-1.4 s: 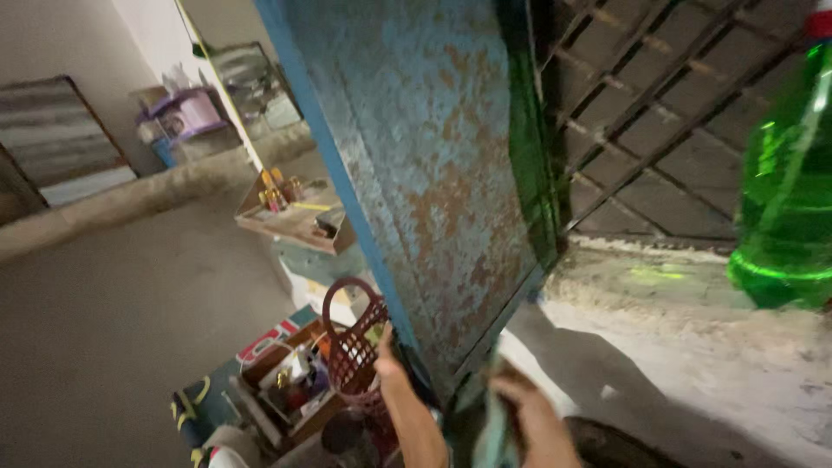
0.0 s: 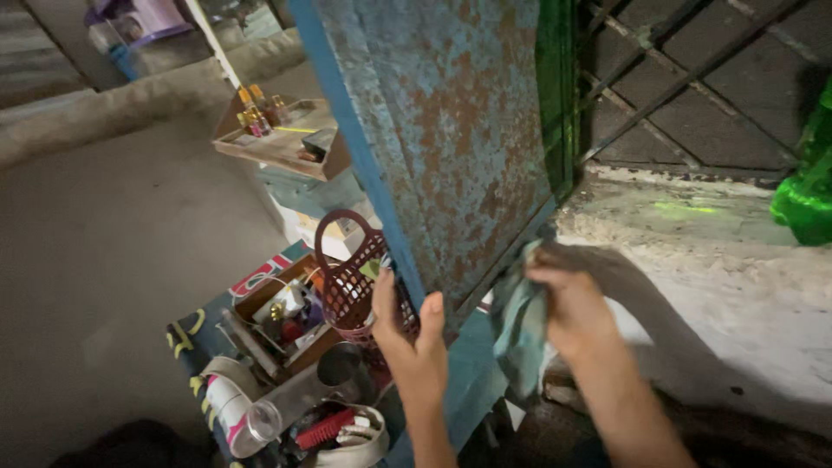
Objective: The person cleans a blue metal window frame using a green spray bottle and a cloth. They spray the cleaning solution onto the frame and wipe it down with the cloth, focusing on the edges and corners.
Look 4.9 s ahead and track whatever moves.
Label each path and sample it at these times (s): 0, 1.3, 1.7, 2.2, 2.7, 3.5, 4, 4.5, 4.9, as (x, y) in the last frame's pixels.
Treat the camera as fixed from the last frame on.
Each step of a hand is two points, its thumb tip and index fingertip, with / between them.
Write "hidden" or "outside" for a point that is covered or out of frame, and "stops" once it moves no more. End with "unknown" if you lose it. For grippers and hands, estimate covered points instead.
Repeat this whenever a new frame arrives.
green spray bottle: (814, 175) (814, 175) (814, 175) (814, 175) outside (794, 365) (647, 436) (581, 434) (600, 405)
pale green cloth: (520, 325) (589, 336) (646, 313) (718, 193) (704, 141) (566, 370) (541, 367) (515, 357) (525, 333)
left hand: (434, 296)/(391, 270) (437, 323)/(471, 306) (603, 265)/(614, 268) (711, 121)/(699, 137) (690, 52)/(673, 72) (531, 320)/(532, 319) (461, 345)/(503, 323) (427, 367)/(479, 329) (440, 348)/(477, 314)
right hand: (532, 272)/(527, 257) (603, 328)/(578, 273) (653, 308)/(636, 258) outside outside (801, 269)/outside (638, 391)/(638, 309) (574, 420)/(550, 370) (587, 401)/(571, 352)

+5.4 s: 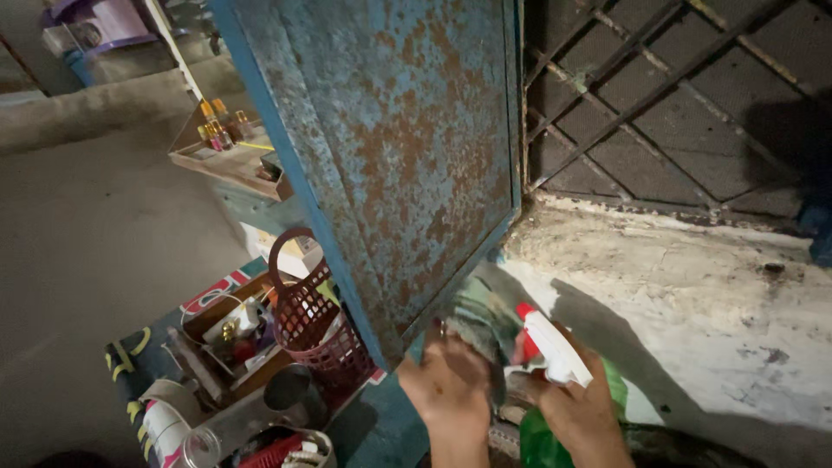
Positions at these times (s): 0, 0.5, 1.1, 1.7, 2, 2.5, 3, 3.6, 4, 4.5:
green spray bottle: (559, 406) (554, 445) (552, 464) outside outside outside outside outside stops
pale green cloth: (484, 325) (488, 322) (489, 343) (338, 422) outside outside outside outside (475, 379) (459, 353)
left hand: (411, 335)/(435, 330) (425, 328)/(466, 298) (456, 350)/(493, 324) (305, 440)/(328, 415) outside outside outside outside/(193, 420) (420, 380)/(441, 350) (418, 363)/(434, 339)
right hand: (523, 384)/(521, 339) (533, 386)/(543, 341) (528, 408)/(542, 378) outside/(385, 447) outside/(185, 467) (1, 442)/(67, 393) outside/(10, 442) (316, 411)/(310, 394) (518, 332)/(497, 338) (513, 364)/(495, 349)

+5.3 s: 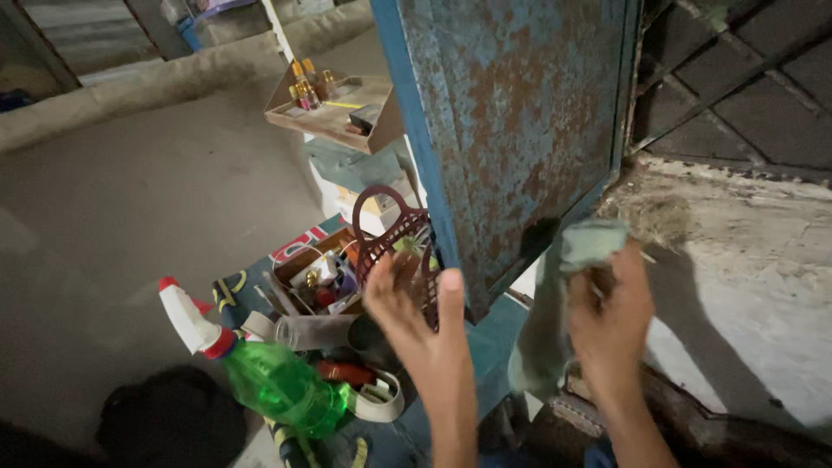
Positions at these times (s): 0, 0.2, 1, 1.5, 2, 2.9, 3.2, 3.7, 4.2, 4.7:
pale green cloth: (566, 286) (544, 257) (504, 323) (508, 300) (521, 292) (481, 289) (482, 325) (484, 317) (472, 293) (462, 307)
left hand: (448, 274)/(391, 254) (475, 257)/(425, 227) (480, 269)/(458, 252) (476, 271)/(456, 249) (477, 270)/(454, 246) (411, 247)/(452, 225) (414, 244)/(450, 256) (416, 227)/(455, 232) (419, 228)/(459, 238) (416, 236)/(449, 252)
right hand: (578, 271)/(585, 241) (548, 265)/(556, 238) (521, 312)/(518, 305) (527, 294)/(524, 284) (529, 287)/(536, 271) (491, 281)/(490, 262) (483, 331)/(496, 305) (489, 332)/(503, 304) (475, 295)/(473, 273) (480, 292)/(466, 268)

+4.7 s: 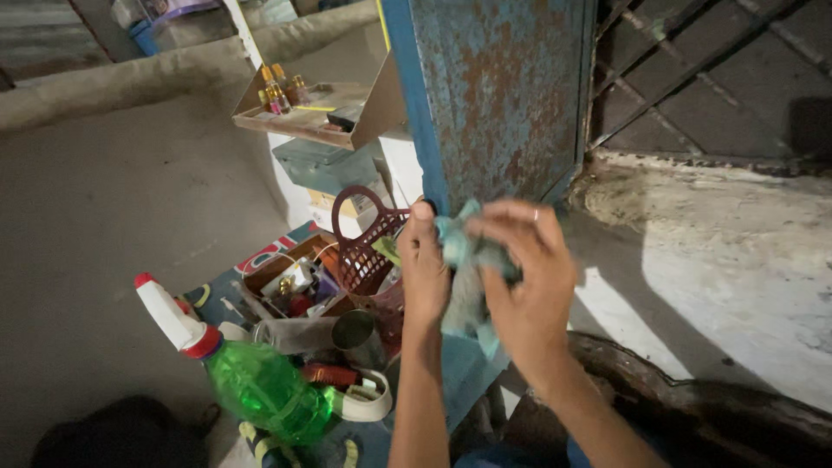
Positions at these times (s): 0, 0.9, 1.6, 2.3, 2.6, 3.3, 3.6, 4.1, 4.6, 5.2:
pale green cloth: (468, 270) (462, 283) (470, 273) (566, 229) (529, 226) (515, 265) (520, 288) (529, 272) (530, 267) (583, 235)
left hand: (418, 204)/(448, 225) (411, 201)/(441, 226) (415, 200)/(448, 217) (404, 197)/(415, 176) (481, 147)/(417, 151) (423, 173)/(440, 208) (421, 178)/(438, 216) (423, 180)/(436, 182) (428, 164)/(428, 171) (441, 172)/(447, 201)
right hand: (485, 256)/(473, 229) (480, 260)/(465, 236) (483, 290)/(473, 259) (586, 196)/(585, 181) (551, 233)/(538, 202) (554, 228)/(548, 204) (547, 238)/(539, 220) (558, 247)/(549, 217) (530, 254)/(562, 184) (598, 199)/(598, 165)

